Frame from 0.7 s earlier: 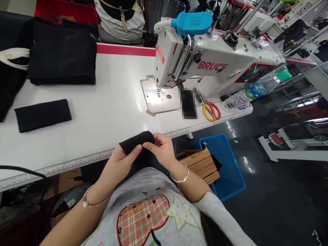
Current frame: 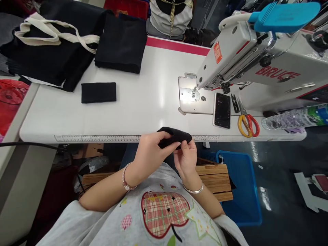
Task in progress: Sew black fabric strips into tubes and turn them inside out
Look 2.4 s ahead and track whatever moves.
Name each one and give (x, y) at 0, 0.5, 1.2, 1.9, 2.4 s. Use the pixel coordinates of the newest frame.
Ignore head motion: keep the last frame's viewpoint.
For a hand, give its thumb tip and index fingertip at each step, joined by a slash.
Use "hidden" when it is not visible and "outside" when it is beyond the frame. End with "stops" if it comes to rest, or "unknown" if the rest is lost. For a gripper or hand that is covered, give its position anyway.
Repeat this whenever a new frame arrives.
black fabric tube: (174, 136) (180, 137) (183, 141) (176, 133) (179, 128)
left hand: (177, 142)/(173, 142) (175, 138)/(169, 146) (183, 138)/(187, 137) (172, 118)/(181, 117) (173, 113)/(184, 112)
right hand: (184, 140)/(183, 138) (190, 141)/(187, 143) (192, 139)/(194, 142) (194, 133)/(190, 139) (192, 129)/(193, 134)

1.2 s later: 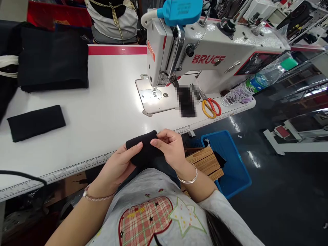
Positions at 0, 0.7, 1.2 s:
black fabric tube: (144, 146) (133, 140) (135, 134)
left hand: (143, 142)/(150, 139) (124, 127)/(137, 122) (123, 122)/(137, 117)
right hand: (147, 141)/(156, 142) (149, 134)/(150, 141) (146, 131)/(152, 135)

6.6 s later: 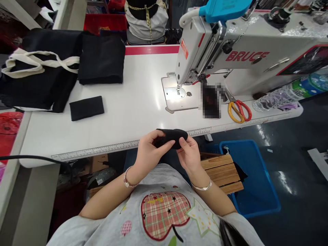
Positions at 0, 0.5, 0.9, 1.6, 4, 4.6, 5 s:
black fabric tube: (172, 137) (168, 137) (172, 139) (171, 141) (167, 142) (162, 140) (161, 140)
right hand: (181, 137)/(177, 133) (176, 139)/(175, 134) (174, 142)/(176, 140) (177, 142)/(177, 143) (174, 140)/(183, 149) (172, 146)/(173, 152) (174, 147)/(172, 148)

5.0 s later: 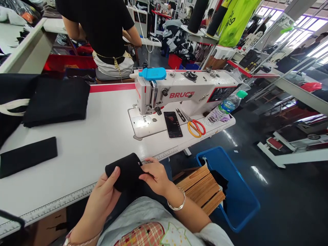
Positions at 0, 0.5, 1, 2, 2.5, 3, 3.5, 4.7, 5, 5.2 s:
black fabric tube: (126, 172) (133, 173) (135, 172) (136, 173) (136, 173) (136, 173) (136, 173) (124, 175) (125, 169) (122, 168)
left hand: (120, 165)/(126, 159) (132, 175)/(137, 170) (137, 175)/(140, 174) (140, 180)/(140, 177) (137, 177)/(128, 194) (137, 177)/(125, 193) (137, 176)/(127, 193) (111, 163)/(123, 159) (114, 163)/(126, 158) unknown
right hand: (139, 176)/(140, 177) (140, 174)/(144, 178) (138, 175)/(143, 178) (137, 178)/(145, 176) (136, 180)/(144, 176) (137, 178)/(147, 178) (138, 172)/(144, 176) (142, 172)/(142, 174) (131, 185)/(137, 164) (124, 186)/(124, 166)

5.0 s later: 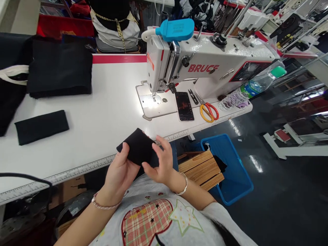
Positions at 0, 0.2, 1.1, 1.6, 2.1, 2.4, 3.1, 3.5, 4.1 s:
black fabric tube: (138, 147) (135, 146) (126, 136) (125, 134) (130, 132) stops
right hand: (145, 162)/(151, 144) (137, 163)/(137, 144) (143, 141)/(131, 132) (145, 138)/(132, 131) (144, 135)/(134, 131) (144, 135)/(135, 131) (147, 136)/(137, 132) (145, 137)/(136, 134) (144, 137)/(138, 135)

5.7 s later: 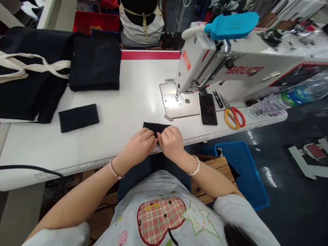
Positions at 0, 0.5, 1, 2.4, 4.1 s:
left hand: (157, 139)/(154, 144) (155, 137)/(158, 126) (154, 138)/(156, 124) (154, 150)/(161, 136) (154, 136)/(160, 130)
right hand: (158, 133)/(160, 139) (157, 134)/(157, 123) (155, 134)/(157, 122) (157, 154)/(158, 131) unknown

